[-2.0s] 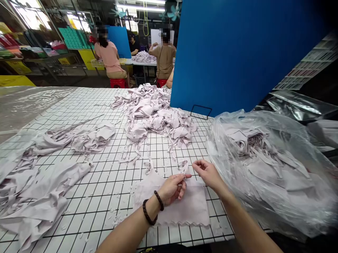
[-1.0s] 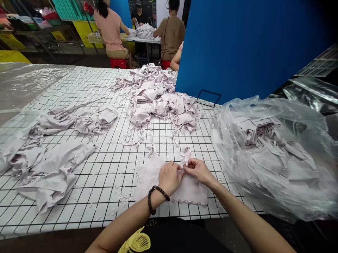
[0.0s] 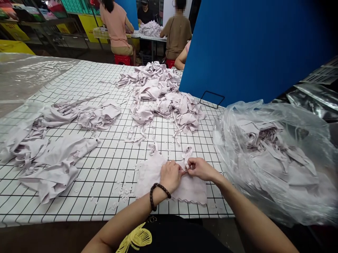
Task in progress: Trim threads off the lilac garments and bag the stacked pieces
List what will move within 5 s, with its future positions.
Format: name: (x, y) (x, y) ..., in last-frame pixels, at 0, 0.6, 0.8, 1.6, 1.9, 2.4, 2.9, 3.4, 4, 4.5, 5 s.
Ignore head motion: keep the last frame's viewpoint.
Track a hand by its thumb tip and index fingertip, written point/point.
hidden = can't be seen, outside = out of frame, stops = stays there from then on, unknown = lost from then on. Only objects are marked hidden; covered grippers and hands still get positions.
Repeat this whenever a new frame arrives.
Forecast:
left hand: (184, 172)/(181, 171) (185, 173)/(183, 168) (183, 172)/(181, 167) (161, 158)/(162, 155) (153, 152)/(161, 154) (157, 156)/(161, 156) (158, 160)/(158, 155) (160, 170)/(157, 167) stops
right hand: (189, 171)/(190, 169) (195, 147)/(195, 143) (188, 148)/(190, 144) unknown

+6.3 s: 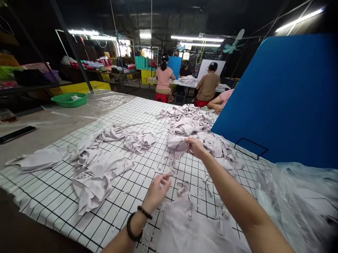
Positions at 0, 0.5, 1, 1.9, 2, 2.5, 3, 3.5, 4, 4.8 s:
lilac scalloped camisole: hidden (195, 156) (190, 151) (192, 157) (192, 157) (193, 143) (196, 147) (196, 152) (201, 155) (206, 214)
left hand: (172, 181)/(172, 175) (178, 154)/(180, 157) (177, 144)/(189, 154) (187, 172)/(185, 169) (182, 173)/(179, 170) (173, 141)/(174, 129) (181, 146)/(175, 144) (181, 149)/(182, 145) (183, 138)/(179, 141) (182, 207)/(180, 208)

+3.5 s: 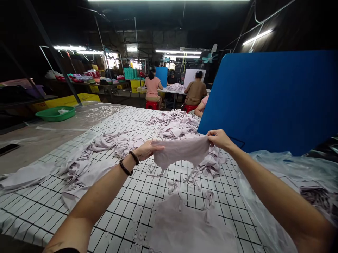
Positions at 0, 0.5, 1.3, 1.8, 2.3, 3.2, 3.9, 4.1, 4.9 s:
lilac scalloped camisole: (181, 150) (186, 153) (194, 205) (197, 232) (195, 235) (195, 235) (194, 238) (195, 238) (194, 235)
left hand: (164, 148)/(166, 145) (167, 139)/(165, 142) (169, 200)/(169, 202) (159, 246)/(165, 242) outside (220, 230)/(220, 221) (208, 203)/(216, 212) (216, 213)/(219, 218) (209, 228)/(204, 219)
right hand: (209, 139)/(206, 140) (213, 144)/(212, 144) (238, 225)/(230, 226) outside (235, 232)/(228, 225) (205, 168)/(206, 167) (216, 212)/(208, 204) (222, 210)/(215, 202) (213, 218)/(215, 219)

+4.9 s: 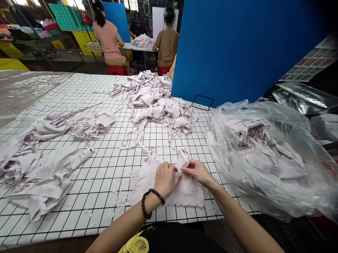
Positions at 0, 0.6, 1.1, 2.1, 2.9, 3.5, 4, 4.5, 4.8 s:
lilac scalloped camisole: (168, 185) (167, 186) (167, 187) (165, 187) (162, 190) (160, 189) (163, 188) stops
left hand: (180, 176)/(176, 171) (180, 174)/(176, 174) (179, 172)/(176, 174) (177, 175)/(176, 171) (137, 161)/(146, 157) (143, 160)/(148, 162) (154, 177)/(150, 172) (156, 175)/(153, 173) (156, 175)/(153, 174)
right hand: (182, 168)/(184, 168) (179, 171)/(181, 170) (181, 172)/(182, 172) (165, 140)/(170, 144) (133, 143)/(131, 144) (144, 157)/(148, 164) (152, 168)/(155, 167) (151, 171)/(154, 170) (151, 171)/(154, 172)

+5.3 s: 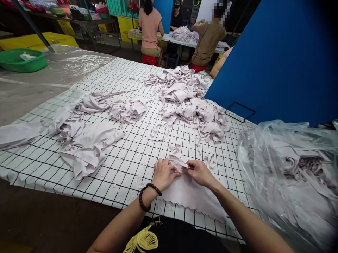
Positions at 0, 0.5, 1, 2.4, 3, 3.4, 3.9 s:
lilac scalloped camisole: (190, 188) (190, 188) (191, 189) (182, 184) stops
lilac scalloped camisole: hidden hidden hidden (161, 121) (147, 135) (150, 139) (156, 133)
left hand: (181, 175)/(177, 172) (181, 174)/(177, 172) (182, 174)/(177, 172) (158, 151)/(152, 139) (141, 143)/(143, 141) (143, 163)/(148, 155) (143, 136)/(142, 136)
right hand: (184, 170)/(184, 172) (179, 171)/(180, 170) (182, 172)/(182, 173) (158, 130)/(159, 132) (159, 134)/(156, 134) (162, 130)/(163, 130) (176, 127)/(176, 125)

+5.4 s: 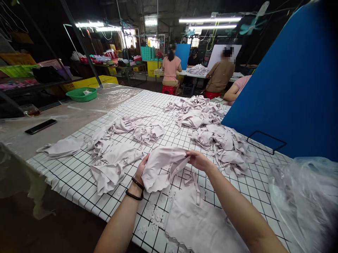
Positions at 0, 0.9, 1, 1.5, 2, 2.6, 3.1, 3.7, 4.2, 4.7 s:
lilac scalloped camisole: (163, 167) (169, 153) (166, 153) (170, 146) (169, 142) (167, 148) (184, 161) (176, 142) (182, 131) (187, 136)
left hand: (152, 154)/(161, 152) (160, 141)/(162, 139) (157, 135)/(160, 131) (149, 118)/(153, 114) (142, 114)/(147, 110) (178, 127)/(184, 128) (177, 149)/(179, 141) (181, 117)/(174, 105) (189, 102)/(187, 95) (173, 103)/(172, 97)
right hand: (187, 154)/(186, 156) (184, 155)/(178, 144) (182, 158)/(177, 150) (187, 148)/(182, 141) (195, 155)/(191, 145) (175, 138)/(172, 129) (187, 133)/(187, 133) (174, 158)/(168, 150) (187, 148)/(185, 145) (206, 137)/(208, 137)

